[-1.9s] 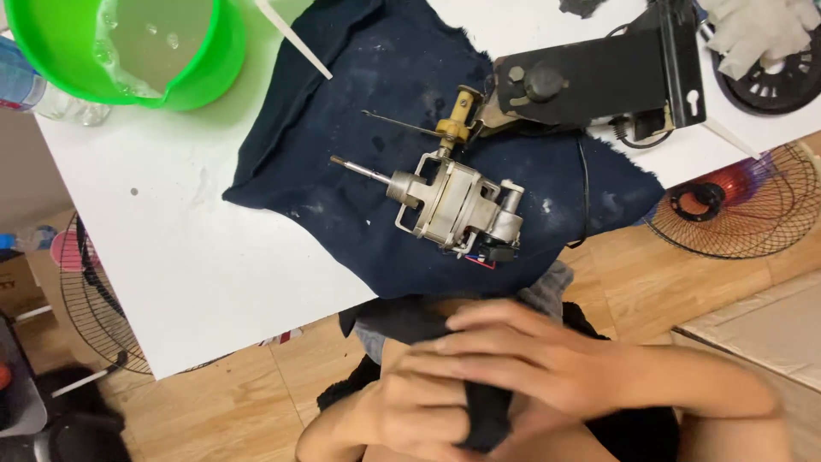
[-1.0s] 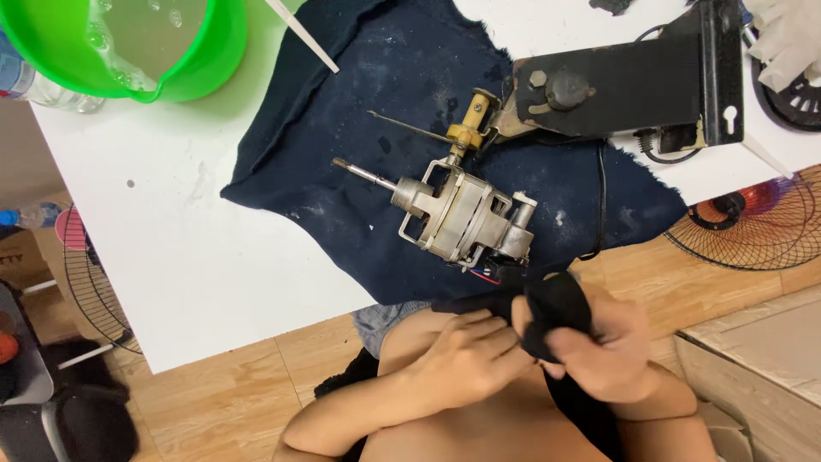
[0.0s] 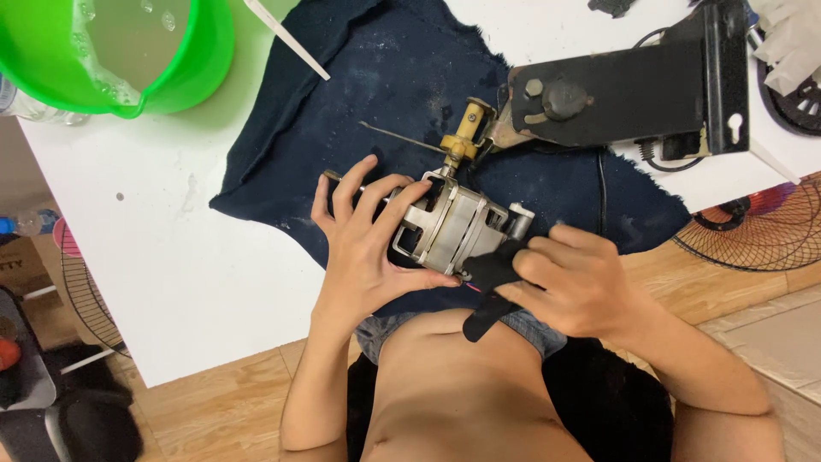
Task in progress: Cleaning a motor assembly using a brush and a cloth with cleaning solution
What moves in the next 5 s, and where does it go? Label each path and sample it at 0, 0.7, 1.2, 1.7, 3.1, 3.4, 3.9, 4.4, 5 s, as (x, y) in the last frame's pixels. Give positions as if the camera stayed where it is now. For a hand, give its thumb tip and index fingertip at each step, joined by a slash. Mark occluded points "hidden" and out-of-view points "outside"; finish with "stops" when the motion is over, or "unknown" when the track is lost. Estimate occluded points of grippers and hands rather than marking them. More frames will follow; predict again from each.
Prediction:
small black wiping cloth: (495, 276) (487, 277) (485, 287) (483, 285) (474, 294) (477, 295) (479, 293) (482, 292) (515, 286)
left hand: (462, 287)/(425, 185) (434, 274)/(428, 184) (434, 273)/(429, 185) (436, 274)/(430, 184) (444, 265)/(431, 197) (451, 264)/(432, 200) (450, 264)/(432, 201) (446, 258)/(433, 204) (465, 298)/(431, 194)
right hand: (493, 276)/(526, 288) (482, 293)/(520, 301) (513, 301)/(531, 320) (472, 314)/(524, 313) (483, 310)/(510, 314) (483, 306)/(509, 312) (470, 312)/(505, 308) (482, 304)/(506, 315) (482, 213)/(486, 204)

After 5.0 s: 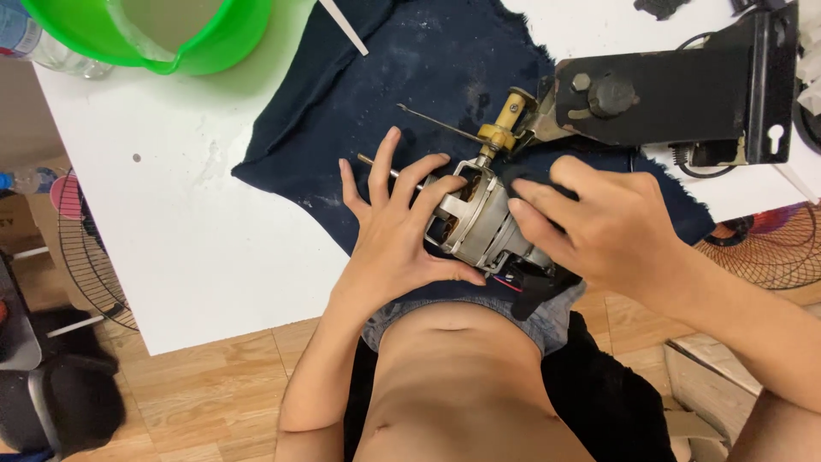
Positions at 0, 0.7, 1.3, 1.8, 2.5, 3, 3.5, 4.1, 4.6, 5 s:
small black wiping cloth: (544, 280) (485, 262) (483, 264) (488, 253) (486, 265) (492, 247) (501, 225) (516, 211) (522, 204) (510, 209)
left hand: (489, 288)/(463, 181) (485, 266)/(462, 188) (487, 272)/(463, 188) (487, 272)/(464, 188) (485, 276)/(463, 188) (486, 272)/(463, 188) (490, 275)/(464, 190) stops
right hand: (517, 204)/(520, 195) (468, 289)/(512, 309) (483, 283)/(521, 288) (485, 279)/(523, 282) (486, 282)/(521, 287) (495, 274)/(510, 263) (507, 242)/(534, 249) (517, 247)/(535, 248) (526, 220)/(541, 231) (524, 218)/(545, 233)

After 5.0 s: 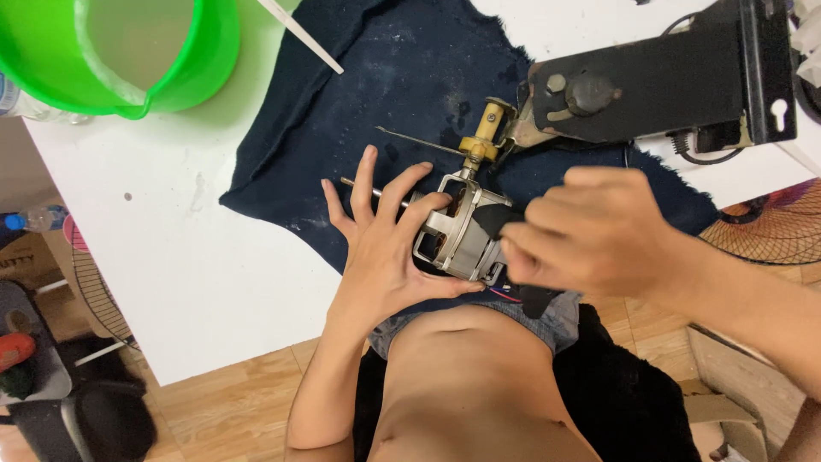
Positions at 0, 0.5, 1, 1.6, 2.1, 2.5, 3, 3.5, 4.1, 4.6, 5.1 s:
small black wiping cloth: (495, 222) (475, 266) (463, 277) (469, 266) (470, 236) (468, 263) (475, 245) (478, 228) (471, 249) (448, 255) (460, 228)
right hand: (509, 232)/(533, 244) (479, 296)/(527, 302) (458, 296)/(511, 310) (472, 295)/(490, 276) (469, 266)/(486, 252) (475, 280)/(491, 269) (480, 266)/(491, 251) (479, 266)/(485, 246) (478, 263)/(500, 257) (453, 272)/(496, 255) (470, 241)/(502, 246)

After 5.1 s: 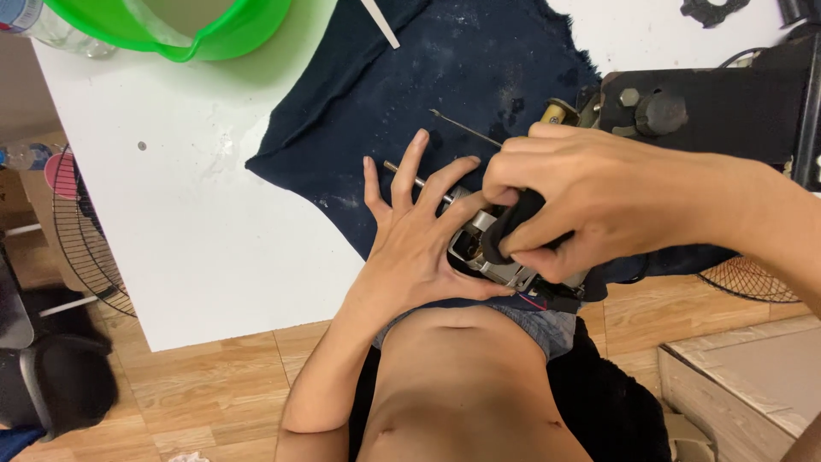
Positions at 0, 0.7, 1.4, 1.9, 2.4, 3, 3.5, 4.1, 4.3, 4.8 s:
small black wiping cloth: (511, 227) (525, 211) (520, 215) (525, 207) (496, 240) (588, 324) (570, 315) (496, 407) (470, 412) (464, 369)
left hand: (514, 296)/(496, 195) (517, 293)/(494, 197) (516, 295)/(495, 198) (518, 292)/(493, 196) (517, 291)/(496, 196) (515, 299)/(493, 175) (475, 342)/(467, 294) (456, 416)/(464, 395) outside/(438, 449) (368, 348)/(389, 359)
right hand: (520, 242)/(552, 251) (532, 232)/(570, 240) (533, 221)/(567, 232) (526, 232)/(529, 223) (503, 259)/(526, 254) (603, 363)/(604, 349) (597, 348)/(574, 286) (575, 451)/(560, 412) outside/(486, 380) (547, 388)/(513, 370)

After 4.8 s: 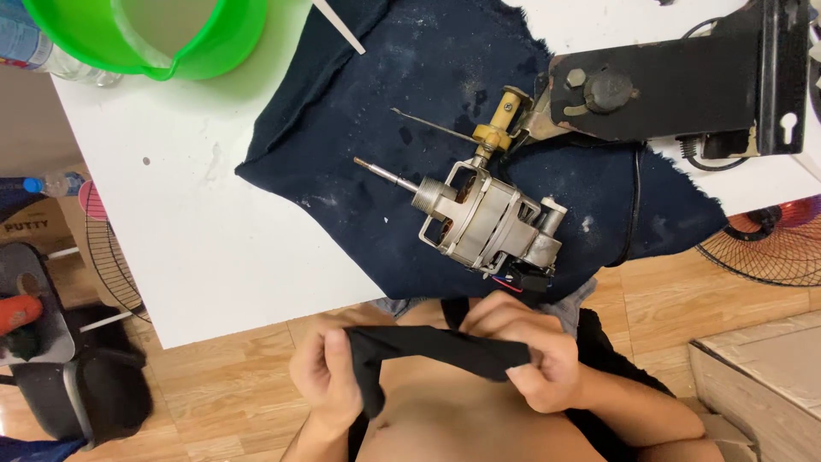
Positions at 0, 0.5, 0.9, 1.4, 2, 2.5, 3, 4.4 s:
small black wiping cloth: (434, 349) (463, 327) (384, 321) (422, 310) (404, 304) (393, 314) (444, 266) (439, 231)
left hand: (342, 331)/(366, 344) (378, 338)/(394, 313) (342, 299)/(346, 283) (404, 292)/(370, 252) (360, 322)/(395, 343) (372, 363)/(410, 354) (471, 296)/(463, 244) (455, 265)/(459, 201)
right hand: (507, 361)/(481, 349) (532, 328)/(515, 321) (451, 371)/(448, 341) (466, 326)/(489, 351) (495, 303)/(476, 296) (404, 410)/(382, 387) (512, 281)/(526, 227) (502, 259)/(509, 225)

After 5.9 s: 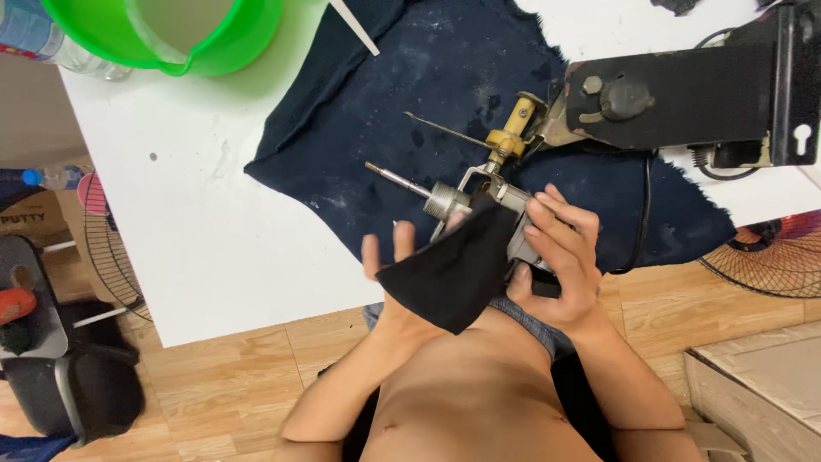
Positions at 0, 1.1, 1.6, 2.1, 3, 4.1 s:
small black wiping cloth: (454, 269) (469, 263) (469, 244) (461, 252) (478, 229) (422, 256)
left hand: (465, 259)/(476, 215) (515, 265)/(490, 206) (511, 257)/(491, 197) (500, 280)/(486, 206) (508, 262)/(505, 184) (447, 276)/(452, 217)

